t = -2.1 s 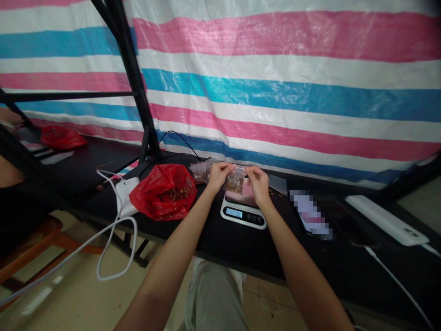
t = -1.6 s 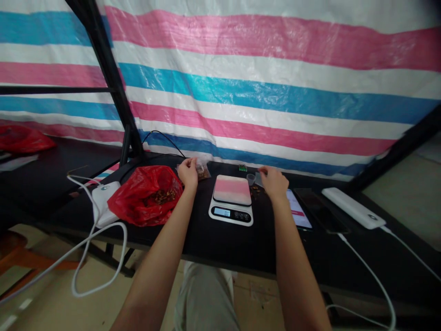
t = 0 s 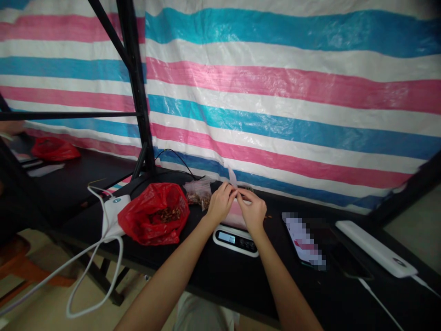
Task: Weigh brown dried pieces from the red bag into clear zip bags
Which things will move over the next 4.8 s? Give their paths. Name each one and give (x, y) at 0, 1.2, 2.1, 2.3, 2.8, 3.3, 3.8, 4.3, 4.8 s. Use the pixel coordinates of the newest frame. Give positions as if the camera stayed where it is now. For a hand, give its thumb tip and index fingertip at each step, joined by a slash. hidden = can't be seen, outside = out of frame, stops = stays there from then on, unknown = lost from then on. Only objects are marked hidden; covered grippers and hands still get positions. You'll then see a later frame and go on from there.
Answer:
clear zip bag: (233, 179) (237, 185) (239, 195) (239, 196) (238, 194) (234, 197) stops
left hand: (236, 191)/(235, 194) (236, 196)/(236, 201) (236, 200)/(242, 190) (244, 205)/(242, 184) (240, 201)/(238, 183) (238, 202)/(237, 185) (241, 203)/(237, 185) (239, 201)/(236, 188) (238, 201)/(235, 190)
right hand: (240, 193)/(236, 189) (251, 189)/(250, 188) (243, 191)/(242, 191) (242, 191)/(241, 190) (244, 189)/(243, 187) (235, 195)/(233, 195) (238, 192)/(236, 194) stops

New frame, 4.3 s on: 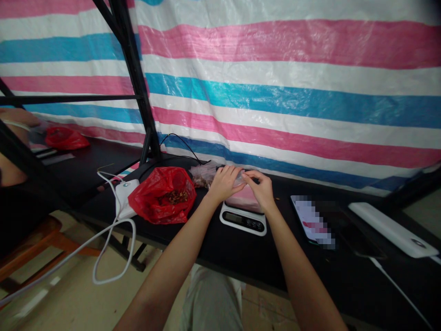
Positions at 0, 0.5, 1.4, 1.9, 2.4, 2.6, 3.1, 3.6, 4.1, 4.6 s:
clear zip bag: (240, 178) (240, 179) (243, 184) (241, 191) stops
left hand: (246, 183)/(243, 170) (244, 183)/(242, 172) (250, 192)/(248, 180) (251, 189)/(247, 172) (246, 179)/(246, 175) (245, 179)/(245, 176) (245, 178)/(245, 178) (244, 178)/(244, 178) (242, 176)/(242, 177) (241, 175)/(242, 175)
right hand: (243, 175)/(242, 175) (244, 174)/(244, 175) (273, 194)/(269, 192) (268, 200)/(263, 195) (266, 202)/(264, 198) (269, 201)/(265, 200) (272, 202)/(268, 202) (274, 190)/(270, 189) (266, 180)/(263, 178) (285, 193)/(278, 187)

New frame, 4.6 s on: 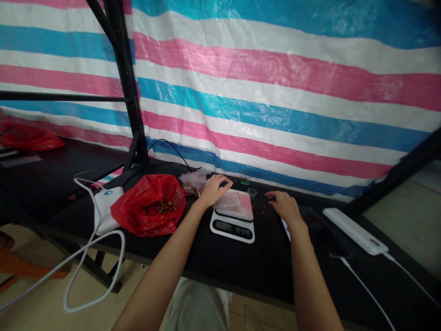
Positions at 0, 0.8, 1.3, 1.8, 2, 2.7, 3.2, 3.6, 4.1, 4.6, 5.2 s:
right hand: (270, 201)/(264, 195) (264, 210)/(260, 209) (260, 215)/(257, 213) (261, 209)/(259, 207) (261, 194)/(260, 193) (257, 208)/(254, 201) (254, 206)/(252, 205) (263, 198)/(261, 198) (258, 205)/(257, 203) (257, 187)/(256, 186) (270, 219)/(265, 215)

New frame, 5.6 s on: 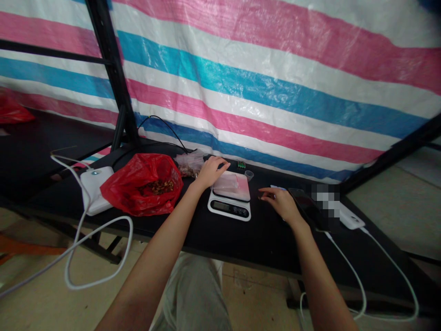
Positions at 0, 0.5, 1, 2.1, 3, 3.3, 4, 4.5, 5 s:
clear zip bag: (226, 183) (226, 183) (227, 183) (227, 183) (231, 181) (231, 175) (232, 170) stops
small clear plastic cup: (249, 176) (249, 176) (249, 176) (249, 176) (250, 174) (257, 171) (246, 167) (245, 167) (254, 163)
left hand: (229, 165)/(229, 166) (229, 165)/(229, 166) (229, 165)/(229, 166) (230, 166)/(230, 166) (237, 190)/(236, 172) (237, 184)/(235, 169) (240, 175)/(239, 166) (242, 176)/(240, 170) (243, 178)/(242, 168)
right hand: (263, 196)/(258, 192) (261, 197)/(257, 197) (255, 172)/(252, 173) (263, 178)/(263, 180) (247, 178)/(251, 170) (250, 172)/(253, 166) (248, 171)/(244, 160) (249, 173)/(243, 163) (256, 169)/(252, 158)

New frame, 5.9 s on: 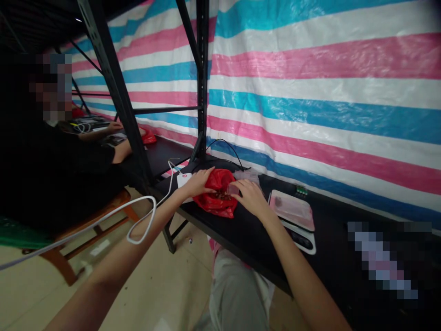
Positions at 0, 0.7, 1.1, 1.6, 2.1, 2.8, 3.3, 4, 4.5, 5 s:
clear zip bag: (289, 206) (289, 206) (289, 206) (289, 206) (289, 206) (297, 210) (300, 210) (298, 205) (290, 190) (293, 190)
small clear plastic cup: (234, 189) (232, 199) (229, 197) (227, 197) (223, 195) (312, 190) (319, 192) (322, 194) (315, 191) (313, 190)
left hand: (216, 190)/(216, 168) (218, 185)/(217, 188) (220, 178)/(221, 180) (222, 176)/(221, 179) (215, 178)/(216, 176) (302, 228)/(302, 198) (310, 229)/(314, 207) (308, 215)/(311, 201) (301, 193)/(297, 174) (304, 199)/(303, 183)
right hand: (233, 195)/(230, 186) (232, 205)/(234, 198) (228, 201)/(229, 195) (224, 201)/(225, 194) (220, 200)/(221, 190) (314, 193)/(315, 183) (317, 194)/(320, 185) (320, 196)/(324, 187) (314, 196)/(325, 189) (312, 196)/(318, 182)

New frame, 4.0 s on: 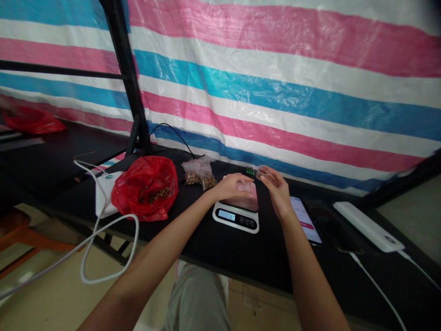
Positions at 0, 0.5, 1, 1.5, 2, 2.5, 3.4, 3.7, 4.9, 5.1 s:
clear zip bag: (245, 188) (237, 176) (239, 175) (238, 175) (236, 190) (229, 192) (230, 169) (227, 168) (229, 171) (229, 173)
small clear plastic cup: (263, 175) (258, 173) (255, 172) (262, 171) (254, 174) (239, 181) (263, 191) stops
left hand: (253, 197)/(255, 182) (245, 177)/(242, 158) (248, 183)/(248, 166) (247, 180)/(247, 172) (241, 173)/(241, 161) (151, 204)/(156, 201) (234, 160)/(237, 156) (229, 158)/(233, 156) (235, 163)/(238, 160) (236, 164)/(238, 160)
right hand: (262, 177)/(265, 168) (257, 178)/(265, 170) (255, 179)/(260, 164) (261, 177)/(269, 163) (254, 180)/(261, 170) (238, 187)/(244, 178) (259, 192)/(266, 182) (267, 209)/(263, 200) (260, 225)/(253, 221) (273, 208)/(274, 192)

